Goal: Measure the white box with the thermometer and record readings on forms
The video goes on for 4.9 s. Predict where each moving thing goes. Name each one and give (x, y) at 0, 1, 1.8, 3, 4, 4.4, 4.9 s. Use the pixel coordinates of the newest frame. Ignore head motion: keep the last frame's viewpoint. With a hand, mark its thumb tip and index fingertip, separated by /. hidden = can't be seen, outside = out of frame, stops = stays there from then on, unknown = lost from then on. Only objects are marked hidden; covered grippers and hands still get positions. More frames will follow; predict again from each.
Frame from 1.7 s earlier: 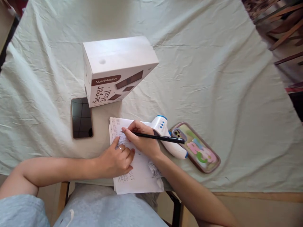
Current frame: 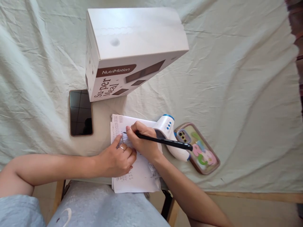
white NutriMotion Super Meal box: (130, 53) (130, 53) (130, 53) (141, 79) (130, 96) stops
white and blue infrared thermometer: (170, 136) (170, 136) (170, 136) (166, 132) (151, 146) (139, 157) (137, 158)
black pen: (159, 141) (158, 150) (124, 140) (166, 164) stops
left hand: (132, 163)/(134, 150) (133, 163)/(133, 152) (130, 159)/(131, 155) (125, 78)/(114, 73) (118, 99)/(111, 89) stops
right hand: (128, 126)/(136, 136) (130, 129)/(135, 138) (139, 132)/(126, 129) (163, 142)/(167, 130) unknown

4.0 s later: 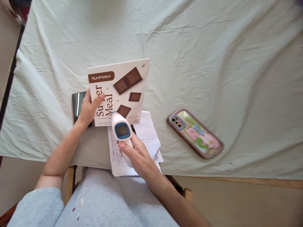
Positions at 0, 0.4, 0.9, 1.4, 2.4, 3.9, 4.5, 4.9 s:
white NutriMotion Super Meal box: (118, 92) (119, 91) (119, 91) (119, 92) hidden (121, 63) stops
white and blue infrared thermometer: (137, 129) (123, 135) (122, 136) (171, 122) (161, 125) stops
black pen: (134, 129) (134, 129) (134, 129) (134, 129) (131, 138) (140, 122) (143, 122) (145, 123)

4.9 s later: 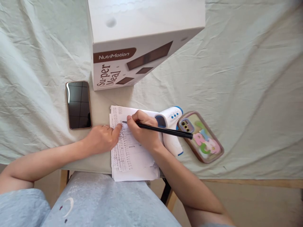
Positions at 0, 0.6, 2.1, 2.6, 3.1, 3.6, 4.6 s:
white NutriMotion Super Meal box: (139, 42) (139, 42) (122, 40) (131, 79) (134, 83) stops
white and blue infrared thermometer: (170, 128) (170, 128) (167, 124) (166, 124) (213, 148) (133, 144) (140, 146)
black pen: (158, 129) (159, 129) (135, 139) (135, 139) (135, 139) hidden hidden
left hand: (118, 132)/(120, 125) (118, 133)/(120, 125) (103, 75)/(85, 32) (113, 70)/(105, 70) (116, 81)/(107, 68) (116, 84)/(109, 73) (115, 85)/(108, 73)
right hand: (129, 116)/(136, 125) (130, 115)/(138, 125) (159, 133)/(169, 120) (158, 133)/(170, 120) (207, 167)/(175, 142) (123, 155)/(123, 142) (132, 160)/(128, 148)

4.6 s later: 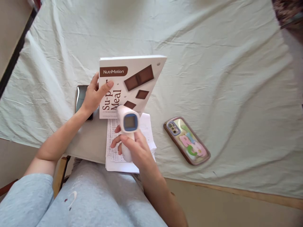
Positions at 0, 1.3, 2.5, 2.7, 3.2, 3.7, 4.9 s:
white NutriMotion Super Meal box: (129, 86) (122, 60) (126, 59) stops
white and blue infrared thermometer: (128, 128) (157, 128) stops
black pen: hidden (132, 132) (146, 123) (146, 123) (147, 122) (147, 122) (148, 124)
left hand: (112, 82)/(110, 76) (101, 75)/(89, 46) (112, 125)/(115, 119) stops
right hand: (119, 135)/(119, 130) (130, 125)/(127, 119) (121, 111)/(127, 118) (122, 111)/(127, 118) (123, 111)/(128, 119) (123, 110)/(129, 118) (125, 109)/(128, 115)

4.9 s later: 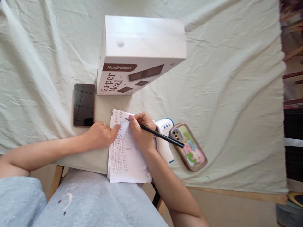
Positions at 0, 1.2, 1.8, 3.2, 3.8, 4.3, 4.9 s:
white NutriMotion Super Meal box: (139, 55) (133, 56) (135, 96) (137, 98) (137, 98) (158, 57) (141, 54)
white and blue infrared thermometer: (163, 138) (163, 135) (167, 133) (129, 148) (162, 136) (162, 130) (165, 131)
black pen: (155, 133) (131, 149) (131, 149) (131, 149) (131, 149) (131, 149) (126, 153)
left hand: (115, 133)/(118, 126) (111, 79)/(99, 48) (116, 82)/(112, 79) (116, 93)/(111, 82) (118, 95)/(110, 82) (130, 71)/(117, 34) (114, 86)/(97, 37)
right hand: (131, 116)/(133, 123) (155, 143)/(166, 133) (161, 142)/(167, 133) (121, 156)/(120, 148) (152, 146)/(162, 136) (158, 135)/(168, 126) (137, 140)/(132, 143)

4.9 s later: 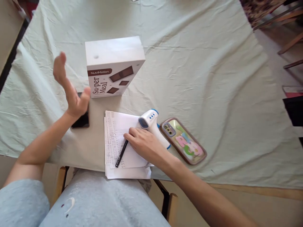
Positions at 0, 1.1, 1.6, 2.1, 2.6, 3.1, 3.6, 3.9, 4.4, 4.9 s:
white NutriMotion Super Meal box: (114, 67) (114, 67) (114, 67) (114, 67) (114, 67) (114, 67) (114, 67) (114, 67) (114, 67) (109, 63)
black pen: (123, 151) (140, 123) (145, 122) (147, 121) (147, 123) (148, 121) (149, 122) (127, 127) (124, 137) (125, 138)
left hand: (94, 89)/(77, 61) (112, 131)/(113, 124) (112, 129)/(114, 122) (112, 129)/(114, 122) (112, 129)/(114, 122) (113, 129)/(115, 122) (113, 129)/(114, 122) (111, 128)/(113, 121) (109, 125)/(113, 119) (98, 86)/(90, 68)
right hand: (131, 137)/(127, 140) (117, 115)/(122, 122) (119, 113)/(124, 121) (120, 113)/(125, 120) (120, 113)/(125, 120) (120, 111)/(126, 119) (121, 110)/(125, 118) (119, 111)/(115, 111) (130, 132)/(125, 129) (126, 134)/(126, 125)

